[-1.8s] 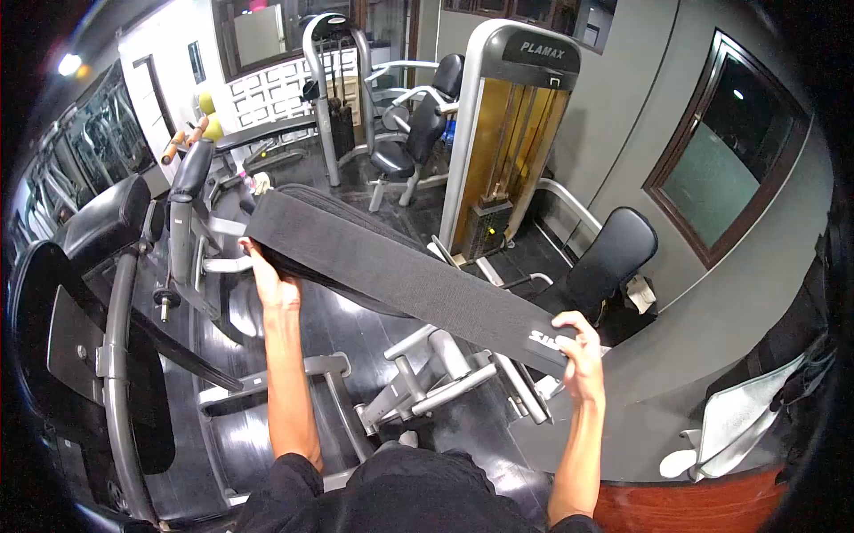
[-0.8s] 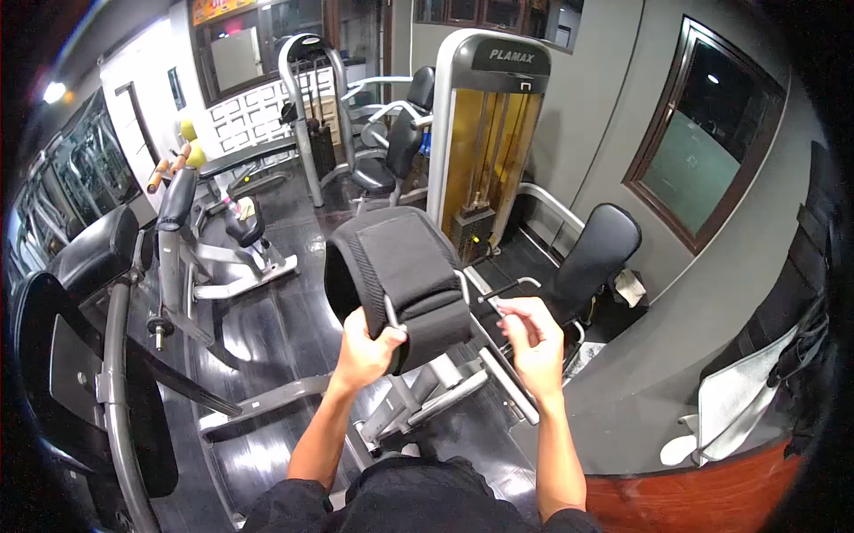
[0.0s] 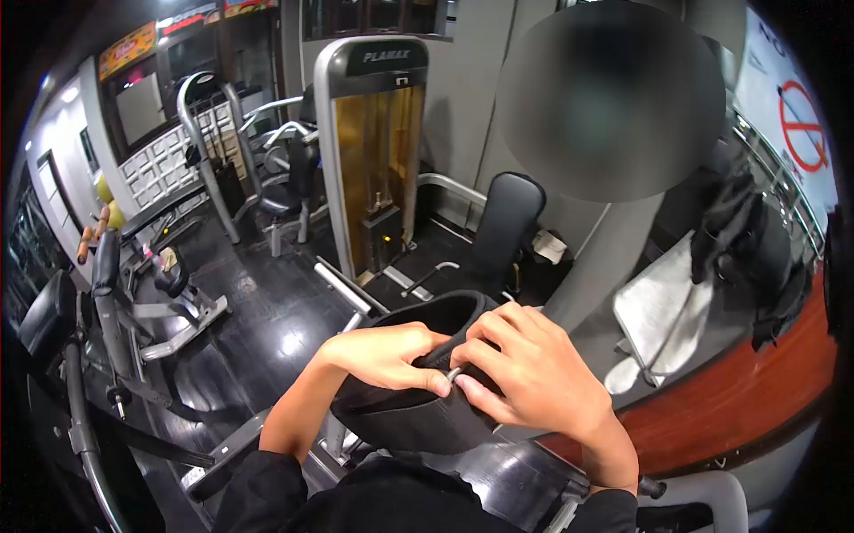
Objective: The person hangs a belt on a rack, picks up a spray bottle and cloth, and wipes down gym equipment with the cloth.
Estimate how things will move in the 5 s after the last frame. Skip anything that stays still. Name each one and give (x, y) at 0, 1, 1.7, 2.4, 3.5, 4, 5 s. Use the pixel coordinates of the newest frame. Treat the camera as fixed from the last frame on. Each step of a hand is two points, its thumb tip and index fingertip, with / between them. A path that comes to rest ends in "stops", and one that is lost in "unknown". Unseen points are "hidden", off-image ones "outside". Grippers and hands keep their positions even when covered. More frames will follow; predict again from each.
black weightlifting belt: (420, 386) (726, 477) (782, 408) (783, 368) (774, 367) (791, 377) (730, 389)
left hand: (456, 396)/(447, 368) (727, 486)/(749, 438) unknown
right hand: (468, 380)/(472, 362) (754, 453)/(761, 445) unknown

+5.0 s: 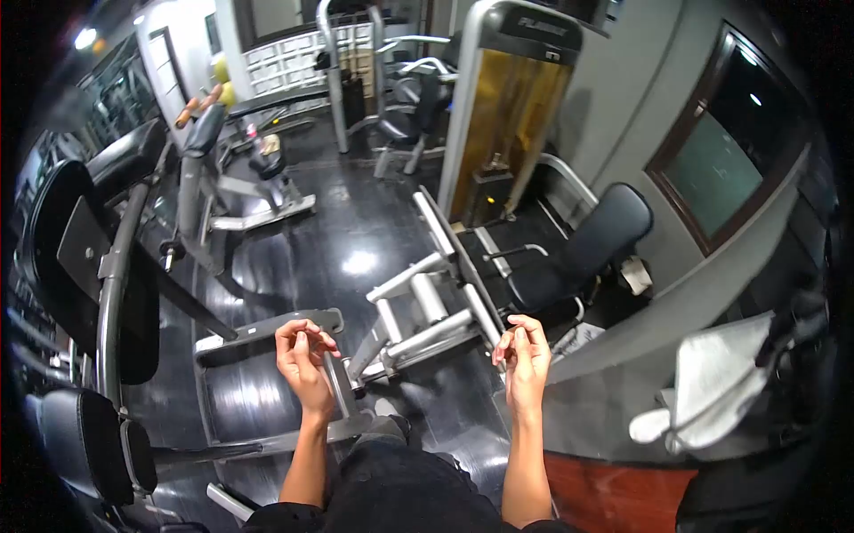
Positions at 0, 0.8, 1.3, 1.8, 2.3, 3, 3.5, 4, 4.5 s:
left hand: (300, 334)/(305, 323) (227, 297)/(232, 291) (214, 263)/(218, 258) (306, 212)/(313, 220) (320, 154)/(342, 162) (345, 115)/(349, 118) (330, 98)/(339, 100) (301, 91)/(307, 93) (265, 156)/(263, 160)
right hand: (521, 328)/(509, 320) (372, 201)/(362, 198) (304, 176)/(300, 177) (286, 65)/(283, 60) (285, 39)/(281, 35) (307, 27)/(299, 22) (286, 34)/(279, 30) (261, 52)/(254, 50) (256, 137)/(257, 128)

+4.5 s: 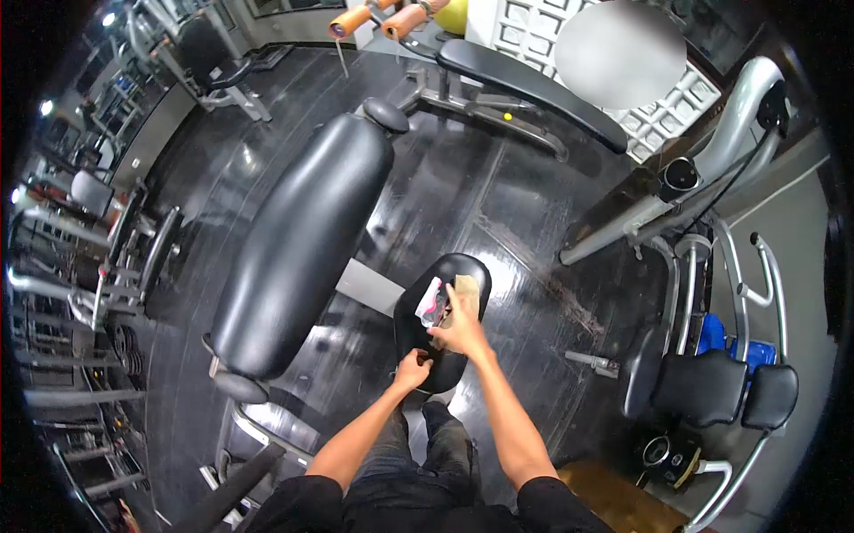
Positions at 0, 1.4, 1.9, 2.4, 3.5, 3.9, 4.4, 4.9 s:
pink and white spray bottle: (432, 305) outside outside outside outside outside outside outside
beige cleaning cloth: (466, 294) (554, 494) outside outside outside outside outside outside
left hand: (429, 360)/(424, 351) (543, 485)/(544, 480) outside outside outside outside outside outside
right hand: (431, 331)/(450, 286) outside outside outside outside outside outside outside

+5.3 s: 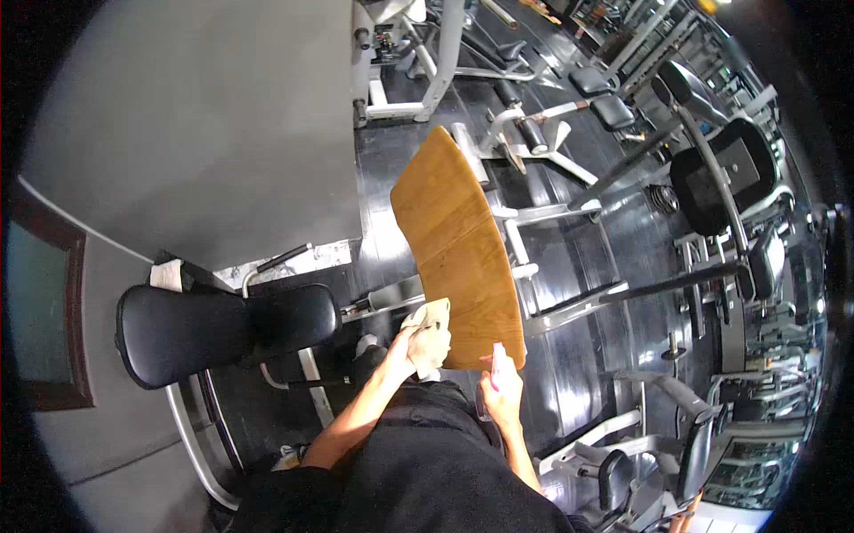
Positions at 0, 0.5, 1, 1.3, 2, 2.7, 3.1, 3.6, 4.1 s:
pink and white spray bottle: (492, 380) (483, 397) (467, 369) (461, 335) (468, 388) (478, 401) (466, 391) (452, 368) (454, 370)
beige cleaning cloth: (430, 333) (440, 346) (440, 339) (446, 330) (446, 308) (473, 311) (394, 266) (430, 232) (440, 206)
left hand: (417, 322)/(435, 321) (436, 332)/(444, 333) (439, 322)/(450, 329) (445, 318)/(457, 324) (462, 317)/(453, 299) (463, 330)/(474, 306) (382, 258)/(386, 252) (441, 260)/(440, 250) (442, 206)/(444, 205)
right hand: (486, 370)/(495, 348) (474, 384)/(490, 374) (458, 358)/(474, 347) (451, 321)/(467, 308) (475, 371)/(478, 373) (487, 387)/(485, 392) (474, 376)/(471, 381) (457, 354)/(458, 358) (458, 354)/(458, 357)

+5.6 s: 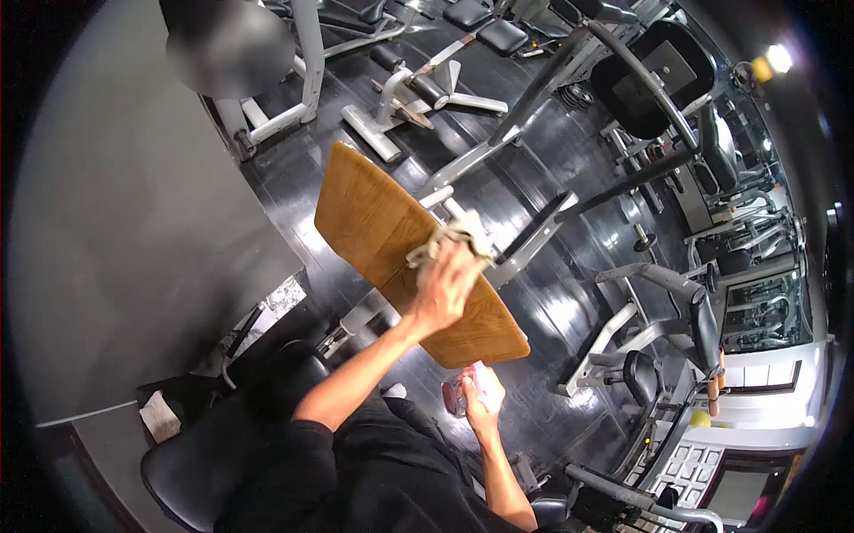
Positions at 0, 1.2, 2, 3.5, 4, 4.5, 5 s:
pink and white spray bottle: (467, 390) (493, 433) (499, 443) (440, 395) (410, 361) (393, 349) (393, 354)
beige cleaning cloth: (452, 245) (478, 336) (443, 360) (422, 257) (323, 199) (349, 160) (321, 177)
left hand: (466, 282)/(481, 259) (465, 350)/(475, 350) (452, 352)/(448, 344) (420, 284)/(416, 278) (337, 217)/(333, 204) (365, 186)/(360, 172) (329, 196)/(327, 184)
right hand: (464, 378)/(465, 375) (498, 419)/(498, 416) (508, 430)/(504, 429) (433, 393)/(443, 384) (403, 359)/(411, 351) (389, 340)/(396, 336) (392, 345)/(399, 339)

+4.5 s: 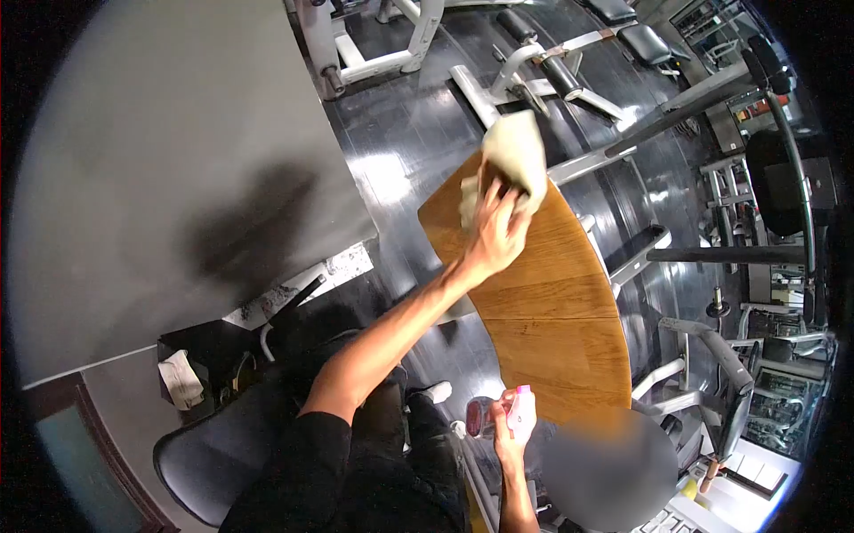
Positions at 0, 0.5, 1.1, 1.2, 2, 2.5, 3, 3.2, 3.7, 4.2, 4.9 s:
pink and white spray bottle: (496, 414) (494, 420) (509, 441) (512, 444) (539, 479) (559, 481) (538, 480) (538, 479) (549, 477) (541, 468) (529, 463)
beige cleaning cloth: (508, 163) (447, 162) (441, 258) (455, 284) (510, 408) (513, 334) (484, 337) (518, 315) (483, 295) (579, 300) (508, 322)
left hand: (524, 209)/(519, 185) (454, 190)/(454, 174) (455, 273)/(448, 264) (467, 296)/(459, 285) (512, 393)/(517, 397) (519, 322)/(512, 312) (492, 328)/(490, 324) (534, 327)/(533, 317) (499, 304)/(496, 292) (562, 336)/(561, 328) (516, 348)/(511, 329)
right hand: (494, 404)/(503, 400) (496, 409)/(505, 405) (513, 430)/(522, 425) (516, 434)/(526, 428) (534, 474)/(556, 464) (551, 477)/(577, 468) (530, 476)/(547, 470) (530, 474)/(547, 468) (544, 471)/(559, 468) (535, 467)/(553, 453) (526, 460)/(541, 448)

